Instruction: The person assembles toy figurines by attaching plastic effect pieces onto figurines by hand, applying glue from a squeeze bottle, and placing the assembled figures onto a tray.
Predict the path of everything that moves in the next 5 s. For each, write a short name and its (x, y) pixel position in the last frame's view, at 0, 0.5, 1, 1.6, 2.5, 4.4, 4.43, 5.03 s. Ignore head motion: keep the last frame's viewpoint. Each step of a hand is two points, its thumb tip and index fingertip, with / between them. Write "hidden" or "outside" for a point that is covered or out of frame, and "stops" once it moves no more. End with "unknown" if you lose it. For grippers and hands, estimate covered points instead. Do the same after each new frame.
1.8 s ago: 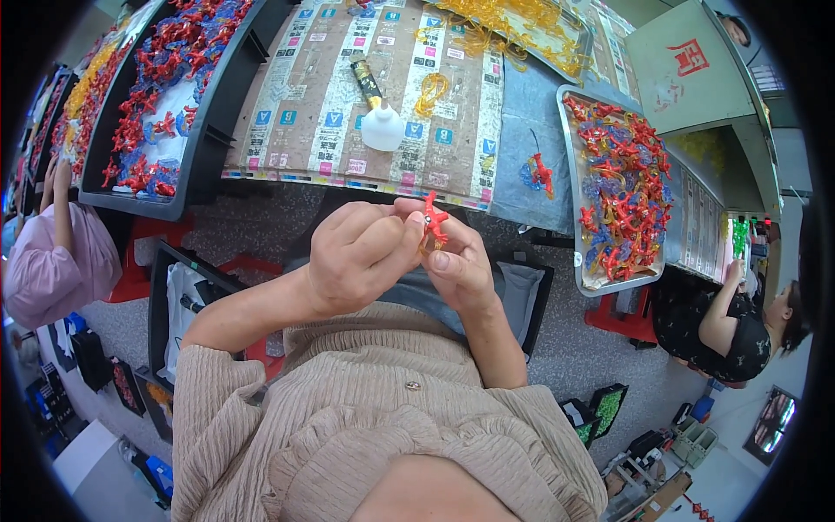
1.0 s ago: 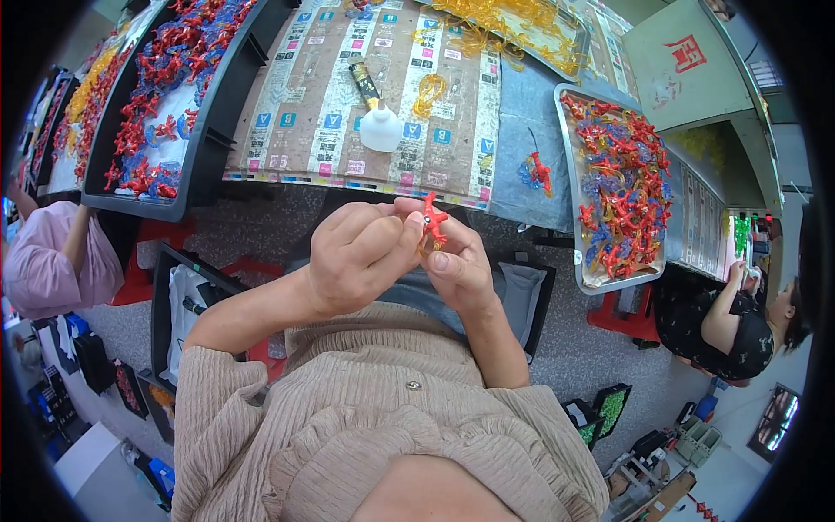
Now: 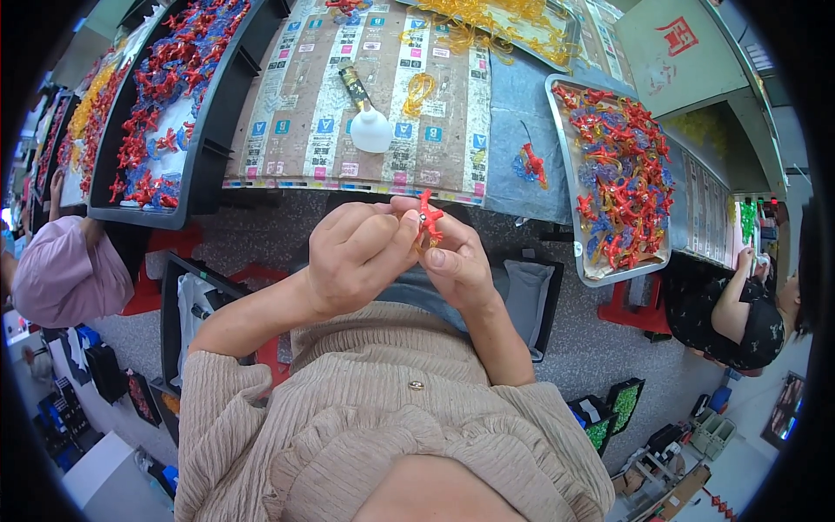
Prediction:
red figurine with blue base and yellow effects: (428, 219) (407, 206) (418, 216) (428, 214) (445, 254) (449, 257) (448, 257) (459, 250)
left hand: (409, 247)/(416, 218) (406, 225)/(401, 206) (402, 242)/(411, 221) (413, 242)/(420, 220) (438, 283)/(447, 256) (431, 266)/(436, 248) (429, 267)/(434, 247) (427, 256)/(437, 252)
right hand: (433, 256)/(397, 203) (424, 243)/(413, 214) (437, 235)/(431, 229) (443, 236)/(443, 235) (450, 282)/(466, 278) (471, 261)/(462, 278) (470, 260)/(460, 277) (471, 264)/(474, 274)

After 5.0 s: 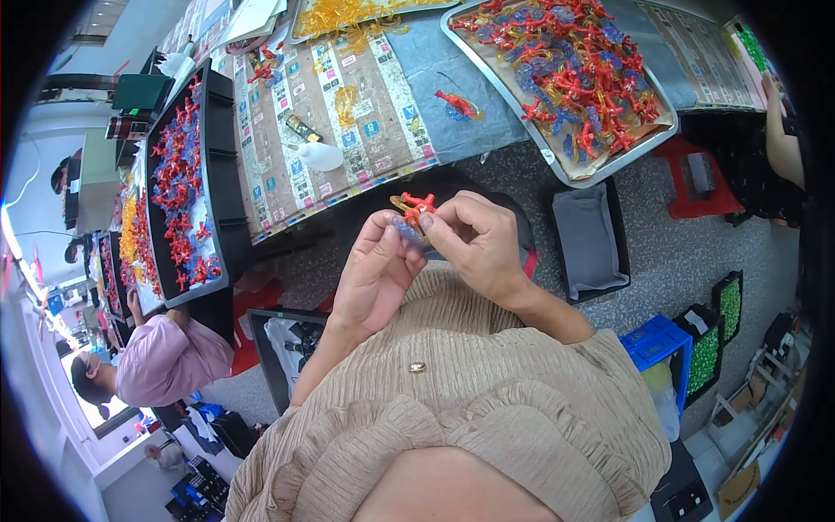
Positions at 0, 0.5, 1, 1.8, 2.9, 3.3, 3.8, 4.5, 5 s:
red figurine with blue base and yellow effects: (414, 213) (427, 188) (420, 203) (373, 210) (355, 187) (355, 193) (359, 197) (326, 206) (319, 209)
white glue squeeze bottle: (320, 155) (320, 155) (320, 155) (320, 155) (320, 155) (320, 155) (320, 155) (320, 155) (336, 149)
left hand: (387, 230)/(398, 222) (421, 198)/(429, 189) (431, 216)/(419, 184) (380, 232)/(362, 198) (339, 208)/(360, 192) (330, 211)/(358, 207) (341, 208)/(361, 194) (314, 218)/(330, 199) (313, 223)/(320, 201)
right hand: (428, 220)/(439, 226) (444, 206)/(453, 207) (451, 207)/(438, 198) (390, 217)/(384, 208) (379, 186)/(384, 214) (373, 189)/(382, 218) (372, 209)/(378, 212) (367, 173)/(372, 151) (342, 171)/(337, 136)

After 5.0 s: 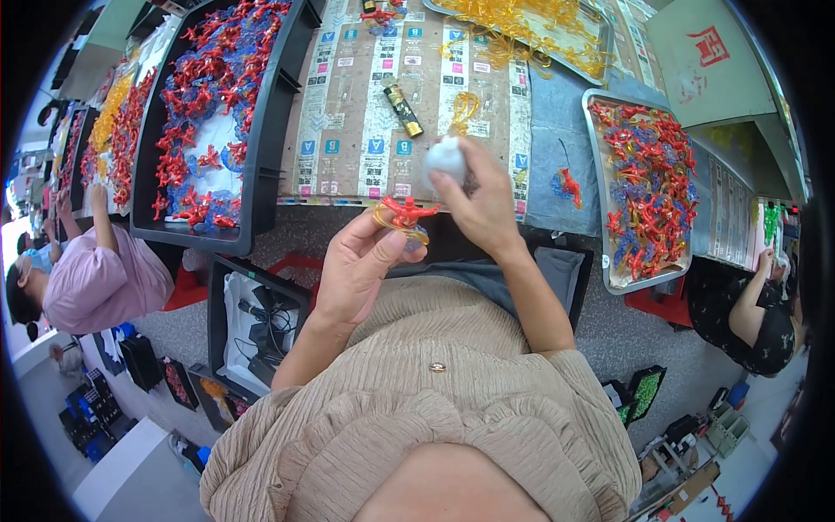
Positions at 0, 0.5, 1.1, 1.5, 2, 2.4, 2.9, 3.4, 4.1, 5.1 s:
red figurine with blue base and yellow effects: (406, 218) (390, 236) (410, 246) (416, 248) (417, 249) (418, 250) (412, 229) (437, 226) (440, 228) (437, 217)
white glue squeeze bottle: (445, 161) (543, 240) (523, 257) (516, 257) (518, 260) (517, 265) (550, 256) (534, 262) (528, 260) (535, 233)
left hand: (398, 234)/(405, 208) (388, 249)/(394, 220) (409, 253)/(420, 229) (414, 257)/(425, 230) (415, 259)/(425, 232) (416, 260)/(425, 231) (418, 252)/(419, 216) (438, 252)/(442, 221) (438, 253)/(445, 223) (425, 235)/(429, 209)
right hand: (434, 182)/(446, 143) (523, 258)/(550, 206) (489, 277)/(519, 240) (484, 275)/(513, 239) (483, 277)/(513, 241) (482, 281)/(512, 248) (518, 270)/(548, 238) (502, 276)/(532, 242) (499, 271)/(527, 241) (520, 242)/(539, 219)

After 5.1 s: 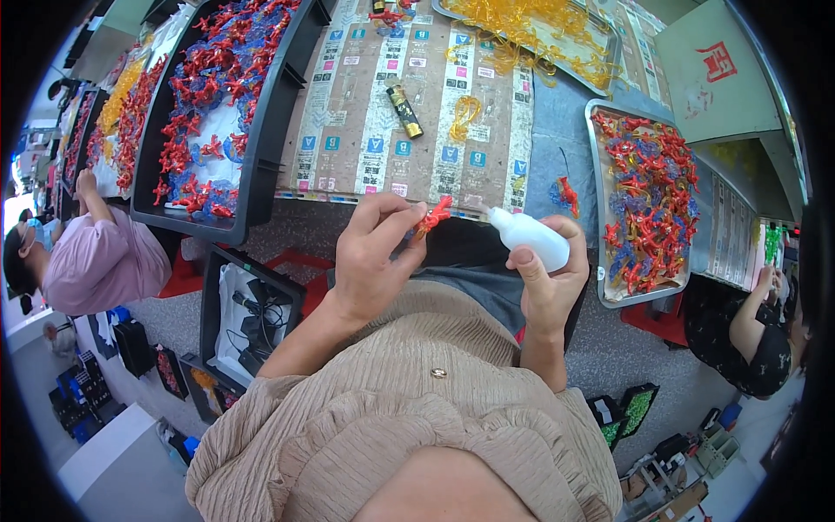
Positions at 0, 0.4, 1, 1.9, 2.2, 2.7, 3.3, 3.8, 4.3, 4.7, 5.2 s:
red figurine with blue base and yellow effects: (432, 218) (422, 215) (418, 226) (452, 234) (451, 230) (458, 238) (473, 249) stops
white glue squeeze bottle: (530, 239) (499, 167) stops
left hand: (419, 235)/(424, 210) (423, 235)/(425, 210) (413, 237)/(422, 216) (445, 241)/(453, 232) (446, 242)/(454, 228) (456, 260)/(458, 237) (456, 270)/(462, 242) (459, 272)/(459, 247) stops
right hand: (514, 247)/(535, 226) (490, 180)/(508, 159) (473, 242)/(481, 223) (471, 255)/(471, 256) (471, 252)/(471, 250) (475, 259)/(474, 239) (455, 274)/(464, 226) (457, 277)/(461, 232) stops

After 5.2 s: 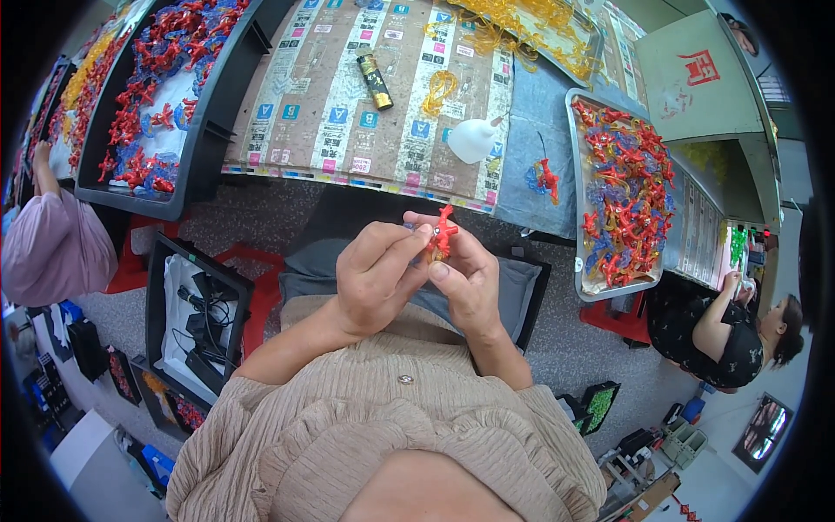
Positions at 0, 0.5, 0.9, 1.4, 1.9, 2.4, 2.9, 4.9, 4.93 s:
red figurine with blue base and yellow effects: (442, 234) (441, 233) (444, 233) (439, 234) (440, 240) (452, 251) (583, 203) (560, 141) (560, 141)
red figurine with blue base and yellow effects: (544, 179) (544, 179) (544, 179) (544, 179) (544, 179) (544, 179) (544, 179) (512, 222) (511, 223)

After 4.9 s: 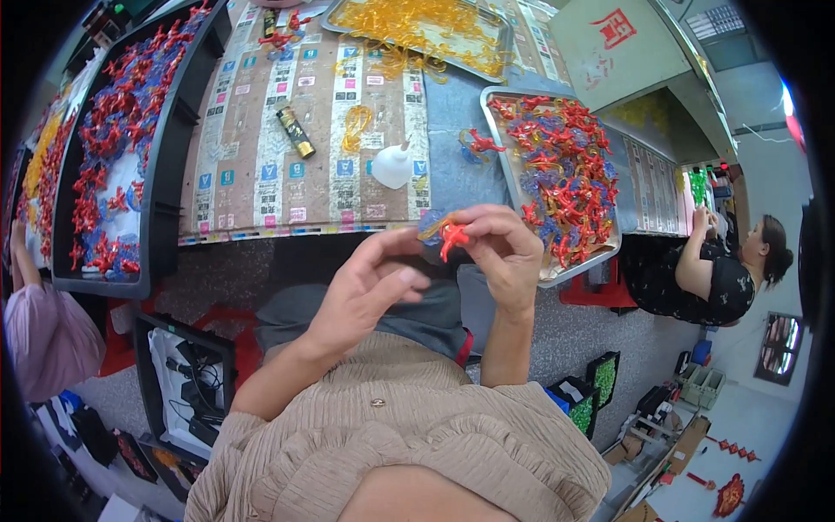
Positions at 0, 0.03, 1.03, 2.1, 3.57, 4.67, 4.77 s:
red figurine with blue base and yellow effects: (446, 235) (444, 236) (432, 260) (586, 178) hidden hidden hidden
white glue squeeze bottle: (391, 166) (391, 166) (391, 166) (391, 166) (391, 166) (397, 164) (394, 183)
red figurine with blue base: hidden hidden hidden hidden (130, 202) (305, 237) (307, 238)
left hand: (406, 270)/(414, 244) (416, 265)/(424, 236) (400, 243)/(423, 230) (369, 289)/(381, 272) (127, 221)/(126, 191) (290, 238)/(315, 215) (294, 244)/(314, 220)
right hand: (467, 233)/(470, 219) (464, 240)/(466, 227) (451, 266)/(449, 253) (601, 175)/(595, 162) (439, 283)/(425, 276) (390, 184)/(419, 144) (386, 196)/(408, 160)

